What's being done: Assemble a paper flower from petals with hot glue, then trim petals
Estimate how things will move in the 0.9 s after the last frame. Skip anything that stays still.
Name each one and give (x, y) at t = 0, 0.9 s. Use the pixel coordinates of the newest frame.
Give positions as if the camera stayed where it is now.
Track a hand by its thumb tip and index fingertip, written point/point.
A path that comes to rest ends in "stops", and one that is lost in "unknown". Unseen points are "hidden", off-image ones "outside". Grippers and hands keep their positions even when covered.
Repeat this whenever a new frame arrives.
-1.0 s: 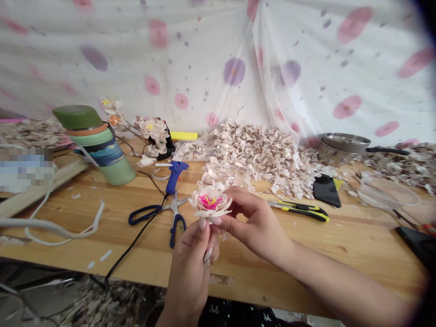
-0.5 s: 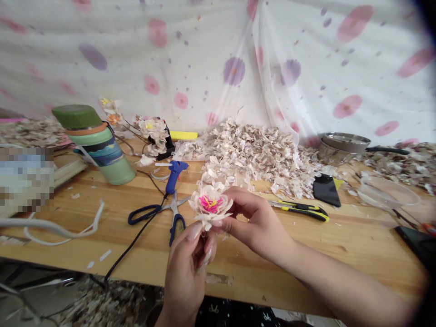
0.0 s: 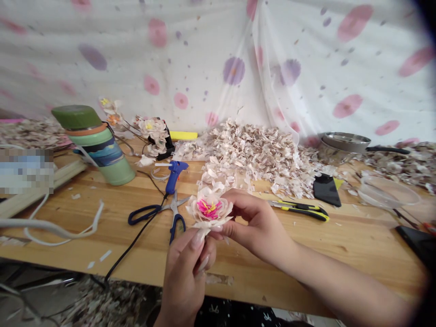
pale paper flower with pink and yellow center on a stem: (209, 210) (210, 234)
left hand: (203, 229)/(216, 245) (209, 260)/(201, 296)
right hand: (209, 227)/(210, 220) (217, 242)/(221, 233)

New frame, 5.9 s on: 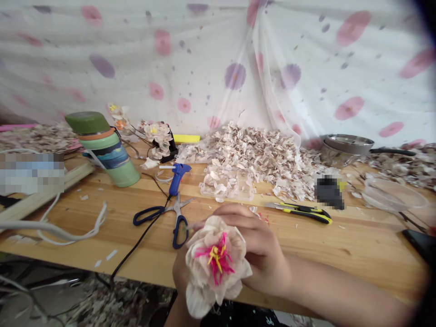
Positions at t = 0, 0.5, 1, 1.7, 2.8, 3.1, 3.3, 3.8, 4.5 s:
pale paper flower with pink and yellow center on a stem: (216, 262) (205, 246) (199, 236) (210, 199) (209, 202) (215, 204) (215, 205) (216, 205) (201, 200)
right hand: (213, 266)/(200, 253) (252, 184)/(254, 201) (236, 209)/(242, 221) (232, 211)/(237, 222) (231, 180)/(229, 185) (224, 170)/(224, 169) (220, 170)/(221, 166) (221, 172)/(220, 167) (226, 167)/(226, 172)

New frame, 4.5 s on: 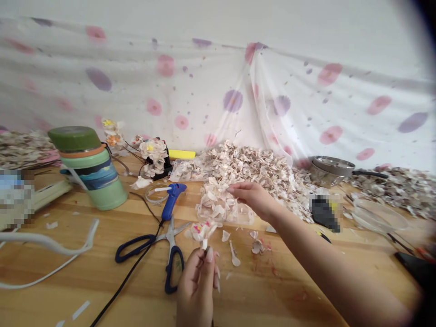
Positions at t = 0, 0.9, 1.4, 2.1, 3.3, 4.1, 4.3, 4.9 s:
pale paper flower with pink and yellow center on a stem: (203, 231) (217, 228) (225, 226) (224, 214) (244, 235) (246, 237) stops
small pale petal: (230, 189) (241, 255) (241, 247) (252, 228) (252, 253) stops
left hand: (214, 249)/(216, 257) (238, 249)/(236, 246) (247, 251)/(240, 244) (239, 240)/(238, 247) (233, 254)/(233, 272) (240, 254)/(237, 279) (237, 254)/(235, 276) (237, 256)/(228, 286)
right hand: (228, 190)/(226, 194) (242, 264)/(244, 245) (244, 256)/(247, 246) (259, 235)/(259, 240) (261, 256)/(264, 265) (259, 252)/(263, 260) stops

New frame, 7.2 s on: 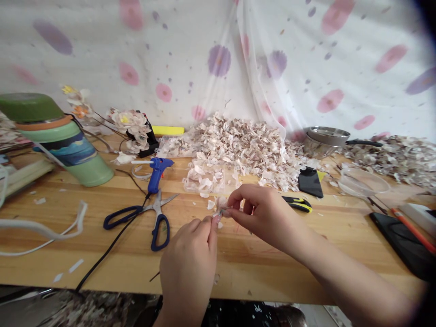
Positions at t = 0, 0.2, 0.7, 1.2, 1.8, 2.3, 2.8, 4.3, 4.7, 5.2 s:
pale paper flower with pink and yellow center on a stem: (224, 205) (224, 205) (220, 203) (197, 193) (185, 195) (185, 195) (185, 195) (185, 195) (185, 195) (196, 186)
small pale petal: (223, 210) (224, 210) (225, 210) (229, 202) (215, 233) (211, 226) (216, 226) (226, 248) (248, 213) (269, 192)
left hand: (211, 221)/(211, 230) (211, 221)/(211, 231) (206, 219)/(207, 231) (189, 214)/(189, 204) (203, 225)/(213, 241) (203, 228)/(212, 235) (205, 230)/(214, 236) (214, 218)/(220, 242) (185, 209)/(180, 205) (194, 202)/(192, 205)
right hand: (227, 210)/(230, 212) (230, 210)/(232, 213) (232, 213)/(235, 213) (234, 203)/(238, 204) (232, 216)/(224, 220) (216, 225)/(213, 231) (229, 201)/(235, 220) (237, 264)/(240, 260) (251, 210)/(246, 209) (271, 190)/(276, 187)

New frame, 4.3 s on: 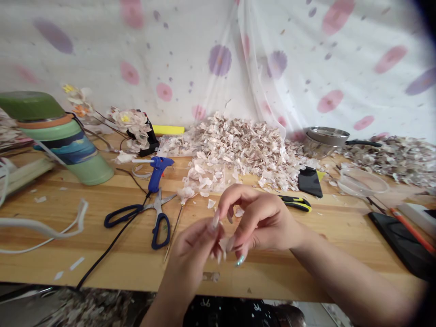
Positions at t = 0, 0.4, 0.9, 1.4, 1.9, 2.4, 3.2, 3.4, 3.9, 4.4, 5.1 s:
pale paper flower with pink and yellow center on a stem: (186, 193) (186, 193) (197, 184) (219, 184) (221, 186) (224, 190) (223, 189) (227, 197) (230, 210) (226, 203) (215, 223)
small pale petal: (227, 244) (249, 210) (270, 190) (251, 184) (232, 193) (230, 193) (238, 191) (248, 185) (225, 229) (215, 227) (244, 218)
left hand: (215, 216)/(221, 239) (186, 207)/(181, 204) (195, 201)/(193, 204) (226, 205)/(215, 208) (225, 207)/(216, 211) (227, 205)/(220, 212) (222, 203)/(217, 213) (219, 210)/(217, 217) (221, 217)/(219, 218) (218, 215)/(216, 215) (201, 220)/(205, 239)
right hand: (238, 260)/(241, 256) (252, 207)/(247, 206) (272, 188)/(277, 185) (248, 181)/(253, 183) (238, 191)/(238, 195) (234, 194)/(235, 195) (240, 194)/(240, 190) (253, 187)/(253, 187) (233, 231)/(234, 236) (227, 229)/(223, 231) (250, 208)/(254, 211)

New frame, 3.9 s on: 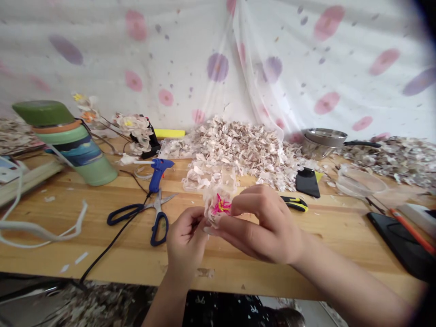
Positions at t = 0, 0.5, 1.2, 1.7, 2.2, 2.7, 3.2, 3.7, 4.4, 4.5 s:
pale paper flower with pink and yellow center on a stem: (219, 205) (219, 199) (209, 213) (201, 247) (207, 227) (206, 216) (218, 224) (237, 201) (256, 177) (253, 184)
small pale petal: (213, 222) (204, 219) (228, 210) (229, 174) hidden hidden hidden hidden hidden hidden
left hand: (214, 213)/(212, 215) (210, 211)/(210, 212) (194, 215)/(199, 234) (190, 219)/(195, 235) (205, 212)/(206, 223) (202, 198)/(209, 203) (215, 203)/(218, 199) (219, 209)/(218, 205) (236, 220)/(234, 220) (238, 222)/(237, 224)
right hand: (220, 223)/(221, 227) (215, 222)/(211, 222) (234, 202)/(236, 203) (229, 174)/(234, 177) (225, 177)/(228, 178) (217, 215)/(204, 199) (199, 245)/(207, 242) unknown

